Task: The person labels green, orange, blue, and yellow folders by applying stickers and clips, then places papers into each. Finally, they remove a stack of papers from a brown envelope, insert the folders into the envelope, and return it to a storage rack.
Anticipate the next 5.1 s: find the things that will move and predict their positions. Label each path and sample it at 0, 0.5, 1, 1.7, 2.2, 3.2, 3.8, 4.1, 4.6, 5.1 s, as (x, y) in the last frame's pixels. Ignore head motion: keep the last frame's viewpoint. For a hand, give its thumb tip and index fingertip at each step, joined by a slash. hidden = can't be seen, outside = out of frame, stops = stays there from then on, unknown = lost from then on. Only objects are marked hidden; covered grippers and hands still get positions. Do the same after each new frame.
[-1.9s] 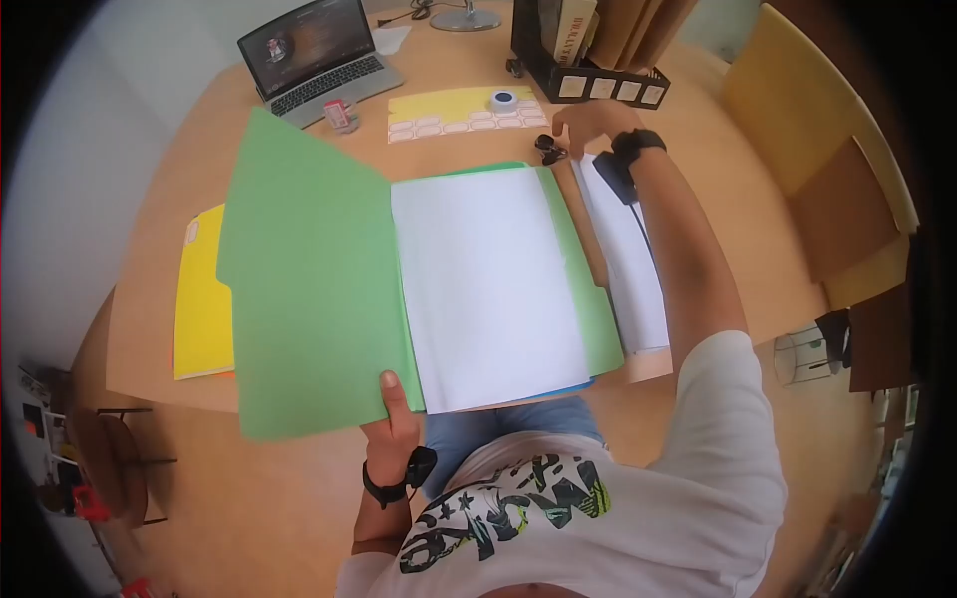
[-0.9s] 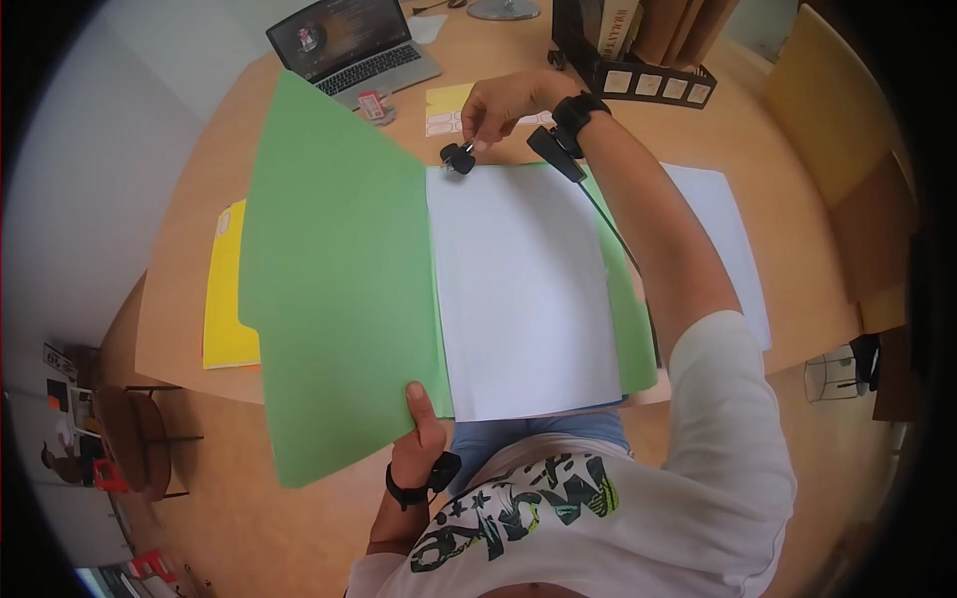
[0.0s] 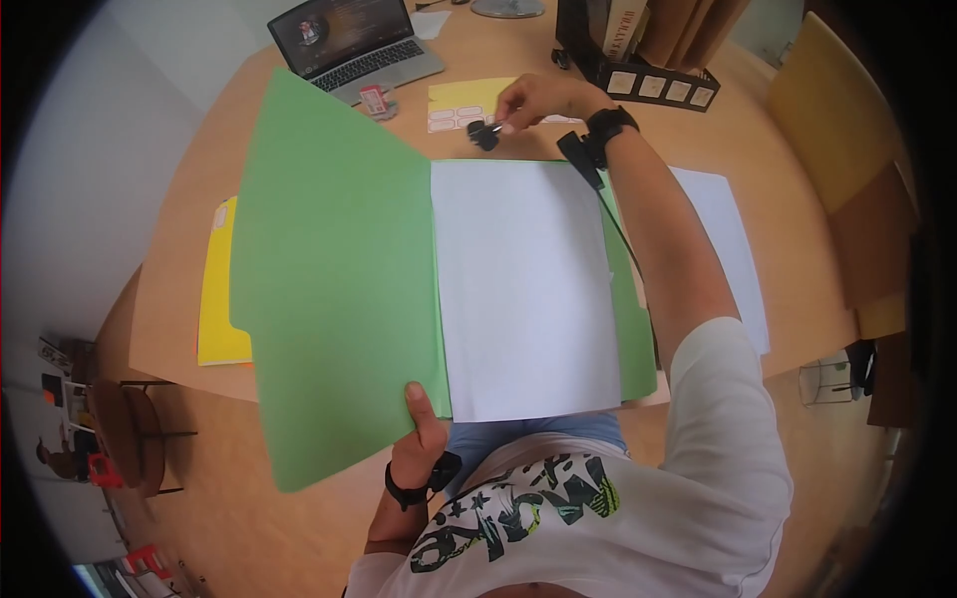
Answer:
green folder: (437, 284) (440, 287) (435, 289) (522, 279) (529, 304) (546, 339) (550, 367) (555, 369) (552, 361) (538, 367)
white paper sheets: (523, 289) (528, 290) (524, 293) (548, 369) (562, 420) (562, 467) hidden hidden hidden hidden
black binder clips: (483, 135) (582, 142) stops
left hand: (417, 388)/(418, 359) (412, 386)/(409, 357) (414, 387)/(413, 358) (464, 395)/(476, 349) (485, 406)/(495, 360) (478, 454)/(498, 424) (508, 468)/(513, 450) (541, 483)/(519, 447) (539, 480)/(512, 444) (465, 473)/(461, 444)
right hand: (507, 135)/(503, 129) (610, 147)/(597, 142) (516, 132)/(503, 124) (550, 104)/(536, 93) (498, 218)/(452, 209) (675, 452)/(655, 468) (630, 466)/(615, 435) (632, 467)/(620, 441) (653, 435)/(622, 438) (622, 465)/(610, 441)

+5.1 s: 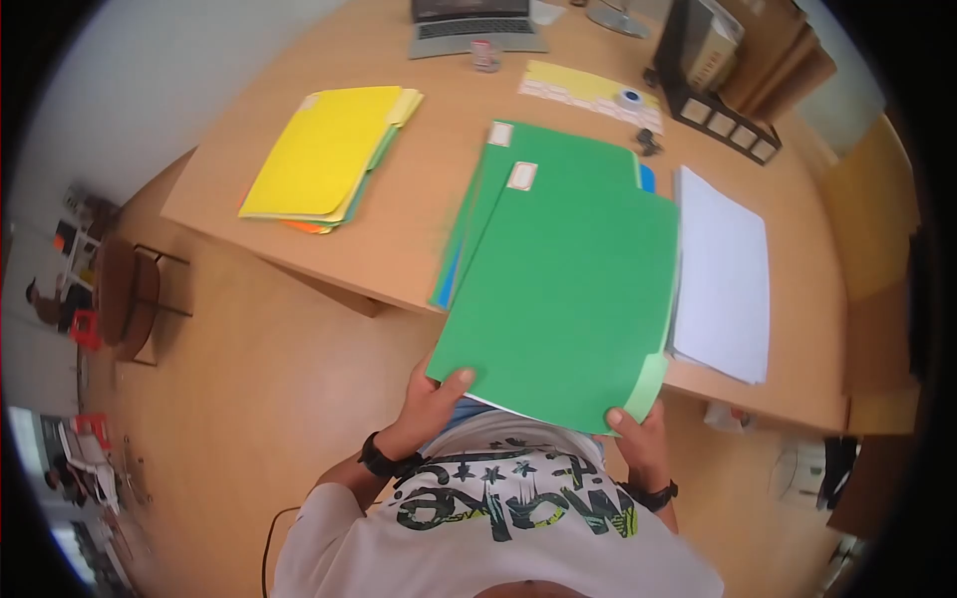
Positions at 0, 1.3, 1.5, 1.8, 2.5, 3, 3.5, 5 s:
green folder: (561, 296) (331, 151) (350, 143) stops
green folder: (561, 152) (561, 152) (561, 152) (551, 230) (547, 226) (552, 238) (487, 213) (478, 216)
white paper sheets: hidden hidden hidden hidden (730, 281) (732, 270) (670, 216) (577, 242)
left hand: (463, 368)/(468, 342) (259, 176)/(229, 160) (475, 285)/(481, 246) (572, 332)/(580, 287) (552, 309)/(564, 288) (540, 284)/(542, 268) (377, 244)/(390, 224) (458, 263)/(460, 257)
right hand: (612, 412)/(605, 389) (605, 407)/(592, 390) (610, 413)/(600, 401) (683, 369)/(691, 346) (704, 345)/(710, 325) (745, 340)/(738, 335) (616, 314)/(624, 262) (626, 195)/(615, 167)

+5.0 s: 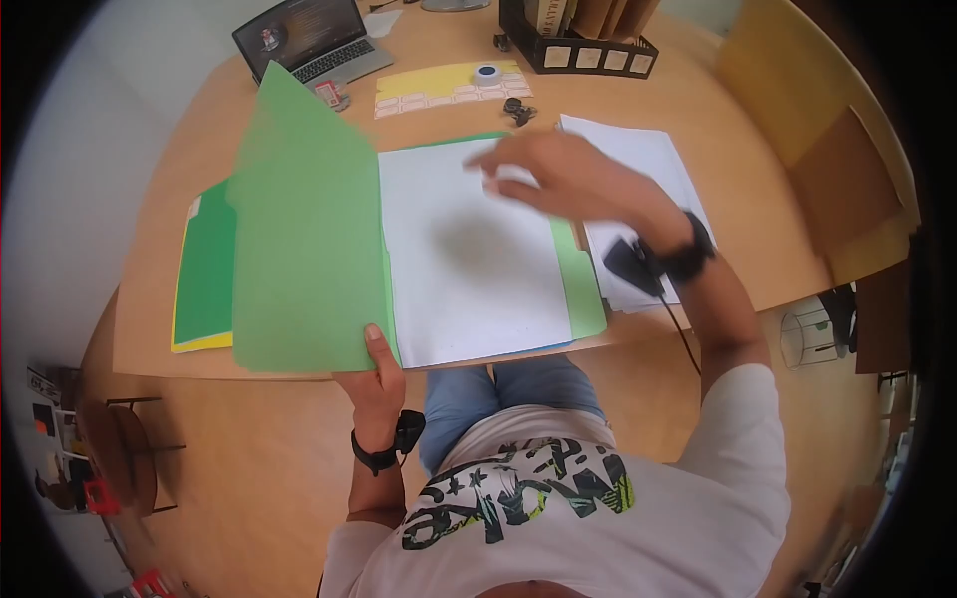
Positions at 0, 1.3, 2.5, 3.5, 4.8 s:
white paper sheets: (476, 254) (451, 234) (474, 252) (468, 239) (464, 236)
black binder clips: (517, 111) (517, 111) (517, 111) (467, 92) (491, 114)
right hand: (500, 191)/(480, 166) (446, 117)/(443, 113) (444, 175)/(414, 170) (482, 96)/(479, 95) (511, 114)/(501, 110)

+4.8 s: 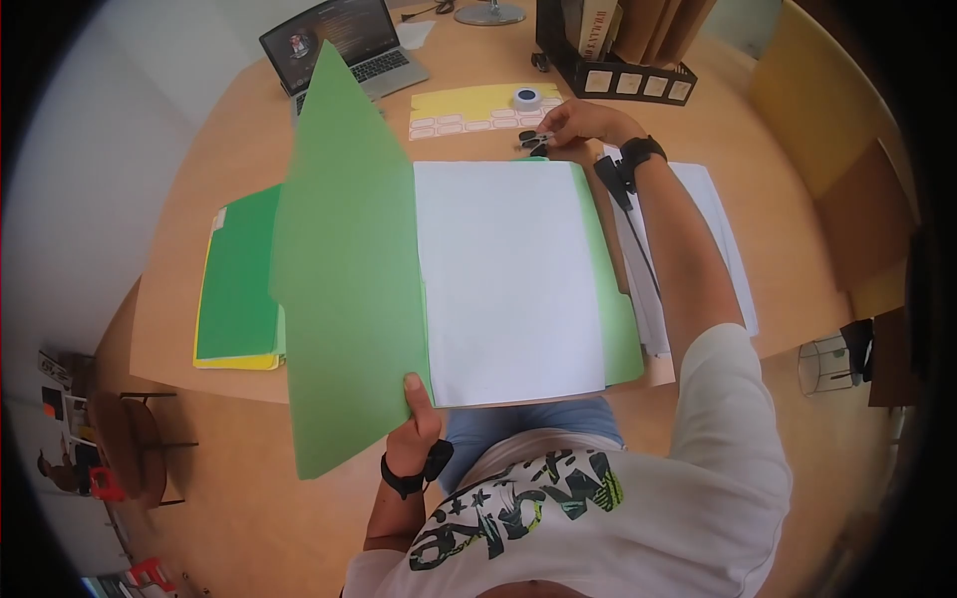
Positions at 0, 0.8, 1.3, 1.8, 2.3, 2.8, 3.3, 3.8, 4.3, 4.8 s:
green folder: (420, 281) (422, 289) (511, 290) (515, 296) (524, 308) (539, 357) (519, 361) (462, 361) (450, 361) (538, 361)
white paper sheets: (508, 281) (506, 284) (528, 402) (545, 401) (541, 420) (524, 385) (510, 355) (529, 358) (537, 361) (564, 469)
left hand: (412, 375)/(420, 367) (436, 373)/(425, 341) (470, 389)/(479, 343) (475, 389)/(481, 344) (457, 405)/(465, 369) (474, 456)/(487, 420) (410, 455)/(410, 424) (434, 447)/(424, 440) (449, 447)/(421, 436) (441, 502)/(425, 439)
right hand: (553, 143)/(542, 137) (498, 140)/(489, 133) (502, 158)/(465, 146) (469, 215)/(430, 206) (687, 332)/(672, 353) (634, 431)/(598, 433) (621, 427)/(608, 411) (616, 451)/(638, 382) (584, 460)/(579, 401) (658, 412)/(645, 414)

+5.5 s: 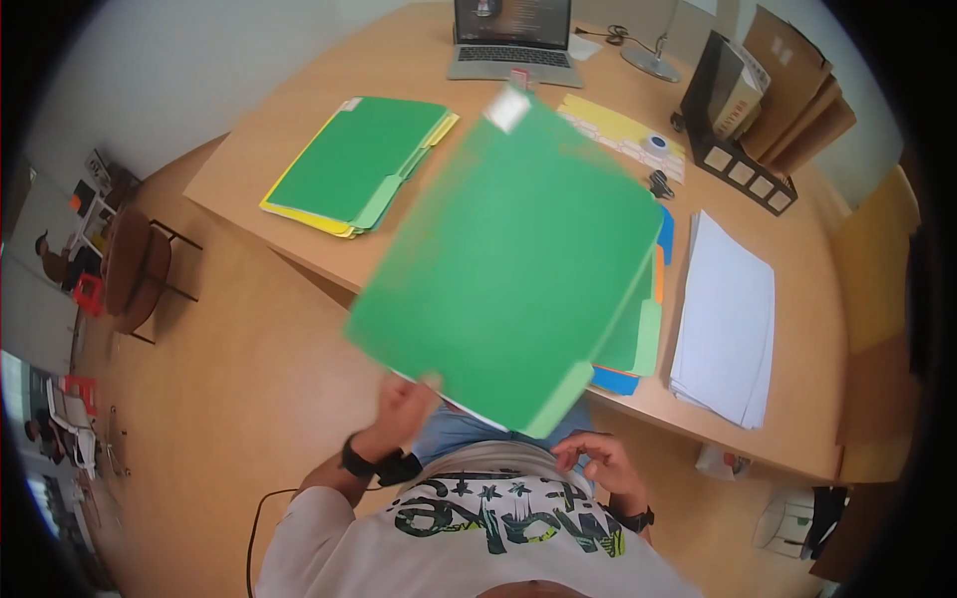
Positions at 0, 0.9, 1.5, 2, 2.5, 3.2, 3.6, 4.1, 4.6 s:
green folder: (505, 269) (359, 161) (360, 144) stops
green folder: (628, 332) (628, 332) (628, 332) (628, 332) (598, 264) (594, 264) (511, 241) (510, 237) (512, 230)
white paper sheets: hidden hidden hidden (732, 319) (731, 320) (726, 313) (644, 244) (589, 260) (605, 241)
left hand: (431, 379)/(444, 365) (297, 196)/(291, 201) (554, 354)/(567, 311) (550, 357)/(564, 321) (544, 337)/(552, 323) (526, 306)/(528, 288) (427, 276)/(444, 286) (486, 291)/(483, 268) (478, 290)/(482, 267)
right hand: (583, 469)/(557, 451) (561, 465)/(549, 444) (684, 416)/(705, 393) (676, 375)/(690, 363) (671, 378)/(687, 359) (706, 377)/(718, 358) (584, 336)/(582, 292) (523, 340)/(524, 295) (569, 375)/(578, 309)

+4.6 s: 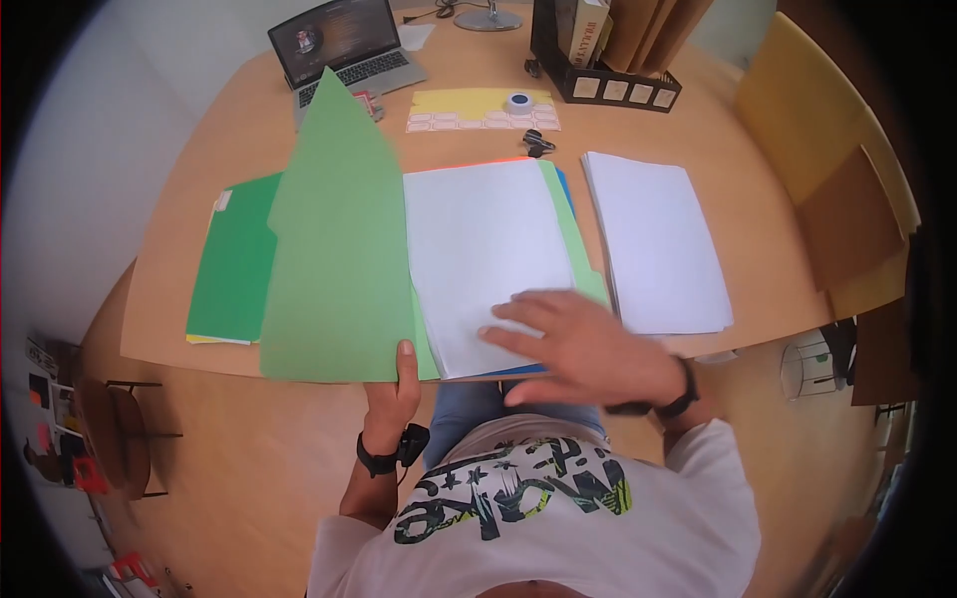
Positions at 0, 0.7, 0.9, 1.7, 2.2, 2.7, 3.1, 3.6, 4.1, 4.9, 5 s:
green folder: (408, 272) (408, 271) (409, 272) (502, 266) (501, 273) (503, 274) (501, 272) (480, 255) (393, 275) stops
white paper sheets: (490, 262) (490, 255) (488, 255) (520, 365) (523, 366) (524, 366) (524, 367) (556, 288) (509, 282) stops
black binder clips: (537, 144) (537, 144) (537, 144) (537, 144) (537, 144) (537, 144) (537, 144) (543, 145) (475, 146) (505, 134) (511, 133)
left hand: (403, 344)/(398, 320) (405, 345)/(405, 324) (406, 349)/(406, 330) (445, 367)/(455, 323) (450, 364)/(455, 323) (443, 365)/(456, 322) (444, 365)/(454, 322) (434, 361)/(428, 323) (419, 372)/(406, 341) stops
right hand: (514, 394)/(494, 333) (484, 135)/(478, 131) (480, 134)/(472, 131) (484, 154)/(465, 142) (445, 196)/(410, 189) (450, 197)/(417, 191) (455, 190)/(426, 186) (550, 162)/(546, 145) (491, 141)/(492, 142) (517, 136)/(517, 128) (526, 139)/(525, 130)

